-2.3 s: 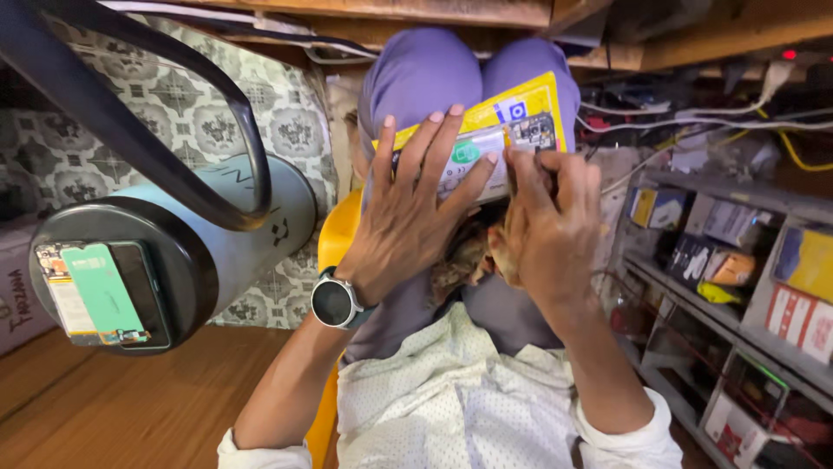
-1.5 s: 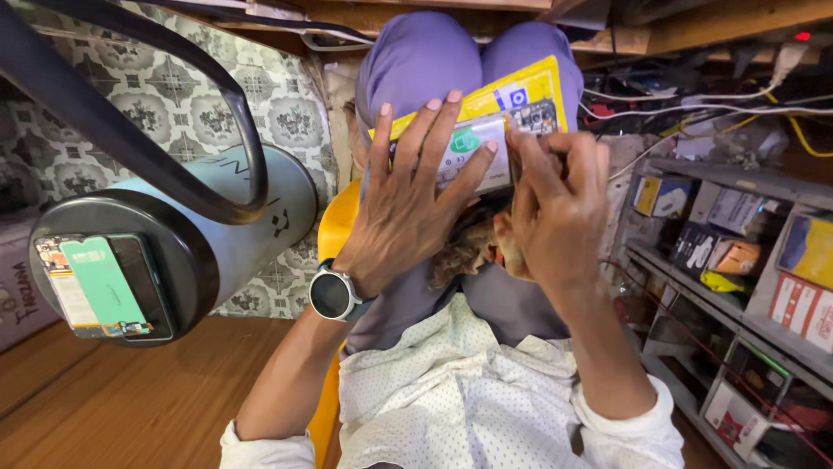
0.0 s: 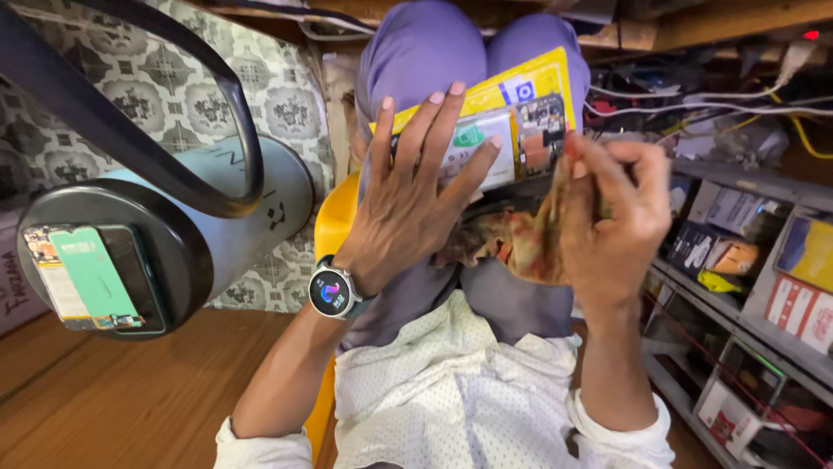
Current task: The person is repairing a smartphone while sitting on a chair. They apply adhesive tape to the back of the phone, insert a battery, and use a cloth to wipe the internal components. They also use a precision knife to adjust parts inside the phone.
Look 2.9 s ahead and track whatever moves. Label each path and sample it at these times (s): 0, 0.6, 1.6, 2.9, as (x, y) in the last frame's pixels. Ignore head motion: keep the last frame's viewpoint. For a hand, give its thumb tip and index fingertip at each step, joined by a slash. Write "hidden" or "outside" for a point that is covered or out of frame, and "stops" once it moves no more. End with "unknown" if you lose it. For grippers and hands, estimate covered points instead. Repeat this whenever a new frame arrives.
brown patterned cloth: (518, 237) (482, 235) (519, 242) hidden
left hand: (463, 181)/(490, 140) (462, 179)/(489, 138) (458, 214)/(442, 136) (442, 193)/(437, 142)
right hand: (571, 161)/(570, 139) (529, 185)/(520, 150) (549, 277)/(573, 201) (473, 187)/(465, 142)

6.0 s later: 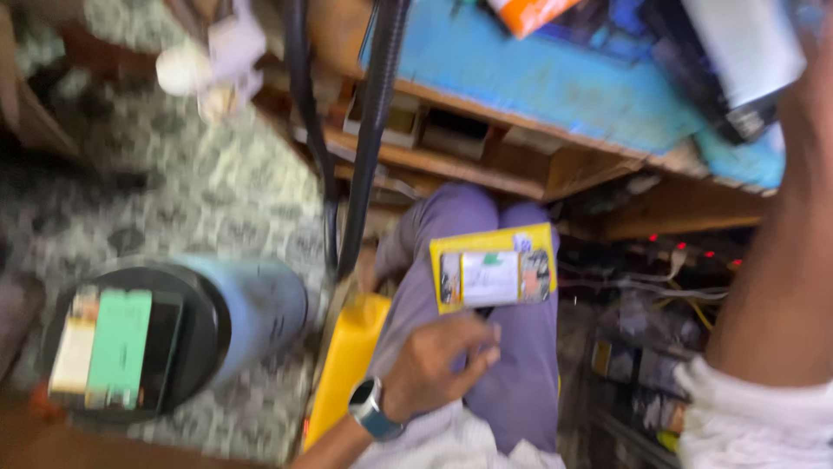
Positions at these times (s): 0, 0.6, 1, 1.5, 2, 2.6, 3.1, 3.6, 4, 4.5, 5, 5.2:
roll of white adhesive tape: hidden (497, 290) (478, 294) (456, 345) (511, 426) (502, 423) stops
white tape strip: hidden hidden hidden hidden hidden (528, 366) (502, 330) (499, 287) (508, 288) (505, 291) (497, 275) (497, 274)
left hand: (500, 357)/(489, 335) (508, 345)/(507, 327) (498, 344)/(493, 325) (492, 369)/(477, 367) (501, 397)/(501, 396) (505, 367)/(494, 359) (479, 327)/(465, 302) (476, 268)/(475, 263) (469, 270)/(481, 257) (486, 263)/(480, 260) (478, 264)/(481, 250) (478, 265)/(485, 259)
right hand: (766, 28)/(748, 39) (527, 322)/(545, 292) (525, 331)/(541, 325) (506, 369)/(513, 351) (579, 382)/(581, 388) (510, 369)/(510, 360) (526, 328)/(549, 305) (513, 288)/(547, 268) (524, 287)/(560, 269) (516, 286)/(554, 267) (503, 276)/(544, 254) (503, 276)/(545, 254)

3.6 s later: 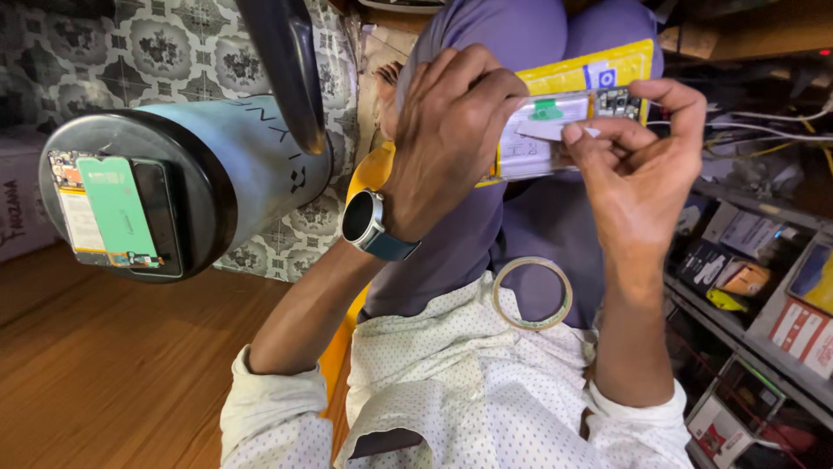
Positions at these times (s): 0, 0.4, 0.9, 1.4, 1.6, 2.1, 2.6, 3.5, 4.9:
white tape strip: (553, 132) (566, 132) (560, 138) (551, 114) (551, 112) (547, 107) (545, 105) (544, 106) hidden
left hand: (520, 104)/(518, 96) (508, 108)/(530, 84) (537, 95)/(527, 90) (522, 97)/(531, 72) (524, 99)/(535, 89) (528, 116)/(531, 93) (527, 112)/(529, 90) (527, 117)/(529, 94) (503, 156)/(490, 111)
right hand: (575, 132)/(636, 100) (591, 131)/(659, 101) (580, 130)/(650, 98) (561, 115)/(640, 75) (561, 115)/(641, 77) (565, 116)/(643, 74) (566, 115)/(648, 75) (570, 118)/(668, 74) (612, 185)/(607, 143)

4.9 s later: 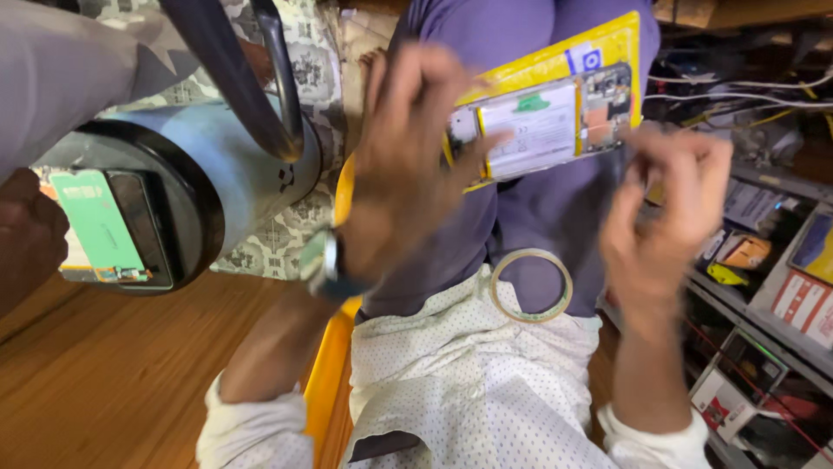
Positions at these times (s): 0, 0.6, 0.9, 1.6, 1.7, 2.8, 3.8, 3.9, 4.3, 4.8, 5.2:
roll of white adhesive tape: (530, 285) (570, 232) (555, 219) (542, 238) (539, 234) hidden hidden hidden hidden hidden hidden
white tape strip: hidden hidden hidden (604, 273) (606, 278) hidden (543, 215) (545, 215) (618, 115) (537, 166) (529, 164)
left hand: (494, 146)/(477, 101) (542, 291)/(545, 266) (537, 281)/(549, 259) (549, 293)/(544, 272) (553, 286)/(546, 271) (509, 264)/(515, 182) (518, 225)/(508, 216) (525, 224)/(511, 195) (506, 185)/(524, 157) (503, 199)/(510, 180) (502, 195)/(510, 178)
right hand: (611, 169)/(605, 126) (600, 245)/(615, 224) (584, 260)/(617, 230) (614, 266)/(666, 262) (595, 271)/(653, 253) outside (555, 225)/(558, 205) (572, 212)/(571, 201) (644, 114)/(657, 97) (566, 159)/(565, 155) (562, 151)/(562, 148)

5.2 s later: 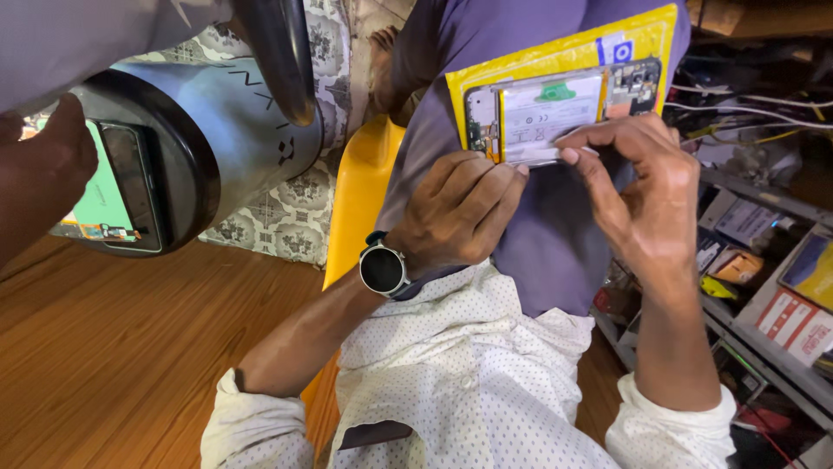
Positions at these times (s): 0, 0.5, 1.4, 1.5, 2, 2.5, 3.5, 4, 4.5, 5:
metal precision knife: hidden hidden hidden hidden hidden hidden hidden outside (534, 181) (773, 179)
left hand: (507, 187)/(517, 169) (509, 186)/(527, 162) (510, 181)/(520, 158) (510, 179)/(521, 158) (511, 179)/(522, 156) (503, 181)/(522, 150) (535, 261)/(562, 247) (527, 259)/(556, 238) (560, 212)/(573, 204) (552, 145)/(585, 88)
right hand: (572, 147)/(572, 144) (569, 143)/(568, 140) (584, 143)/(644, 108) (585, 136)/(646, 110) (586, 133)/(655, 111) (590, 194)/(564, 156) outside outside (542, 241)/(551, 226) (717, 153)/(704, 130)

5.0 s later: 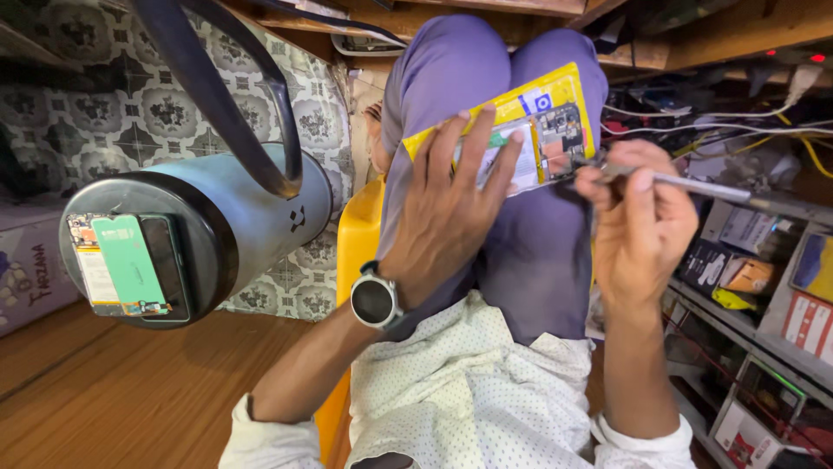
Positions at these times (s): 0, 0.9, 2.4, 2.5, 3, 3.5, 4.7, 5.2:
metal precision knife: (690, 186) (610, 164) (609, 164) (608, 163) (607, 165) (594, 188) (625, 115) (619, 111)
left hand: (497, 184)/(508, 134) (484, 185)/(509, 137) (487, 184)/(504, 141) (487, 183)/(504, 142) (514, 159)/(504, 138) (508, 154)/(509, 135) (512, 132)/(507, 124) (513, 132)/(505, 124)
right hand: (637, 171)/(623, 153) (596, 153)/(619, 153) (592, 151)/(618, 149) (592, 152)/(618, 151) (591, 154)/(619, 153) (576, 169)/(606, 175) (595, 103)/(613, 96) (595, 101)/(610, 90)

